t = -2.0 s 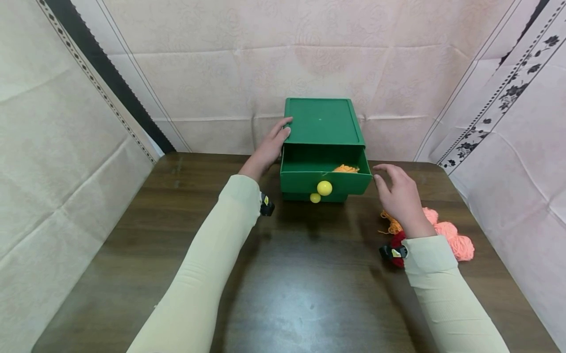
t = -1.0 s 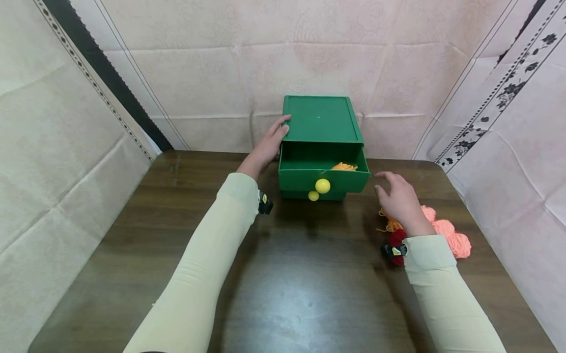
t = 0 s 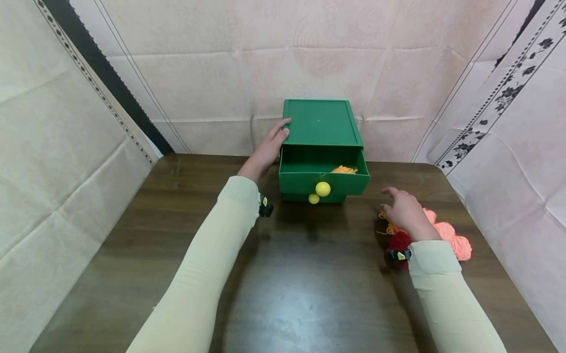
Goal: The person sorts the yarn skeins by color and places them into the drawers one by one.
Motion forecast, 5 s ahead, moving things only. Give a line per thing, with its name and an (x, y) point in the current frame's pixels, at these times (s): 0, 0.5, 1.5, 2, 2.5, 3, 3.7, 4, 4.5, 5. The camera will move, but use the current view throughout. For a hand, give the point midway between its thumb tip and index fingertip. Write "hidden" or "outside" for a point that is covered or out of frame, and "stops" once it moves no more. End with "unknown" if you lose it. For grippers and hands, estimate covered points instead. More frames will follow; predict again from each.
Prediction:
orange yarn skein: (391, 225) (391, 225) (387, 215) (387, 215) (387, 212) (387, 205) (389, 192) (389, 187) (390, 180) (389, 174)
right hand: (379, 198) (382, 204) (381, 212) (382, 214) (382, 211) (382, 204) (382, 190) (382, 184) (382, 175) (380, 168)

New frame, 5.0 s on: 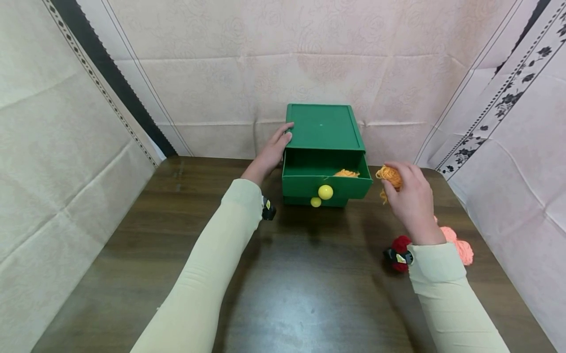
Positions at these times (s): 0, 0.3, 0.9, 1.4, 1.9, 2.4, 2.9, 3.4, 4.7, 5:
orange yarn skein: (391, 177) (392, 174) (393, 169) (391, 164) (390, 160) (388, 155) (385, 151) (376, 149) (356, 148) (351, 150)
right hand: (382, 172) (382, 168) (383, 160) (379, 155) (381, 152) (380, 149) (377, 145) (370, 142) (349, 144) (344, 145)

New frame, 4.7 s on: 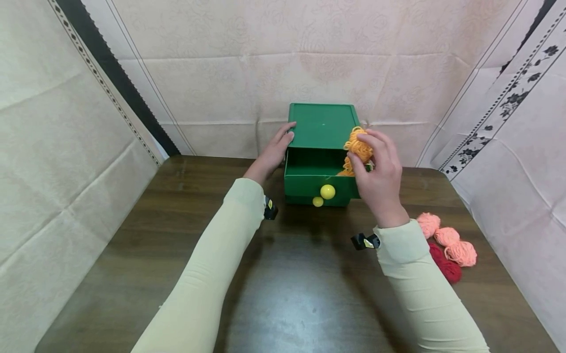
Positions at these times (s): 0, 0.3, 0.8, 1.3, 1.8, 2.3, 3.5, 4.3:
orange yarn skein: (359, 148) (355, 149) (343, 153) (307, 167) stops
right hand: (352, 144) (347, 145) (335, 151) (329, 157) (332, 165) (330, 181) (322, 196) (320, 194)

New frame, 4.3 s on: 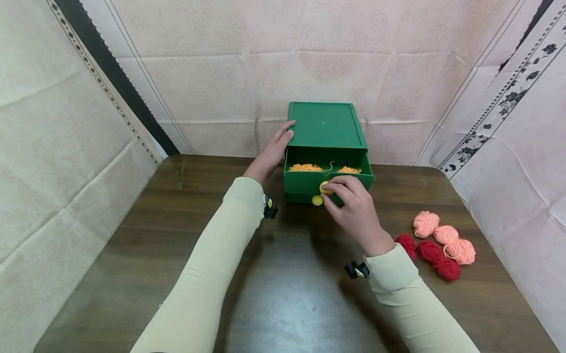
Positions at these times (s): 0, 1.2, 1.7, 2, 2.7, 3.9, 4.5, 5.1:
green drawer with yellow knob: (328, 179) (327, 173) (327, 170) (327, 168) (326, 164) (326, 158) stops
right hand: (319, 193) (319, 184) (319, 180) (319, 178) (320, 173) (320, 165) stops

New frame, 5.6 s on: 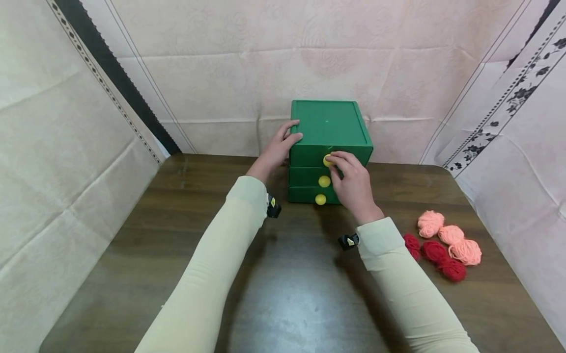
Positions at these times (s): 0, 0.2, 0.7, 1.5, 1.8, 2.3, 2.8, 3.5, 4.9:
right hand: (325, 163) (325, 164) (326, 167) (326, 176) (323, 178) (321, 181) (318, 182) (318, 183) (319, 191)

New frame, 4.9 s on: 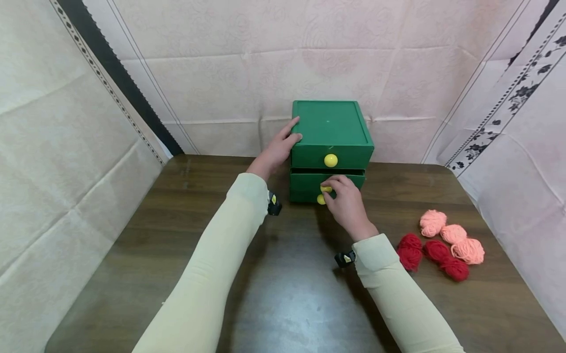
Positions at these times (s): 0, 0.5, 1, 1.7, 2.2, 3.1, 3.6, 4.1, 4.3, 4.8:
green drawer with yellow knob: (326, 182) (327, 185) (327, 187) (327, 189) (328, 192) (328, 196) stops
right hand: (320, 191) (320, 193) (320, 195) (320, 200) (321, 204) (321, 209) (320, 208) (320, 211) (320, 213) (327, 215)

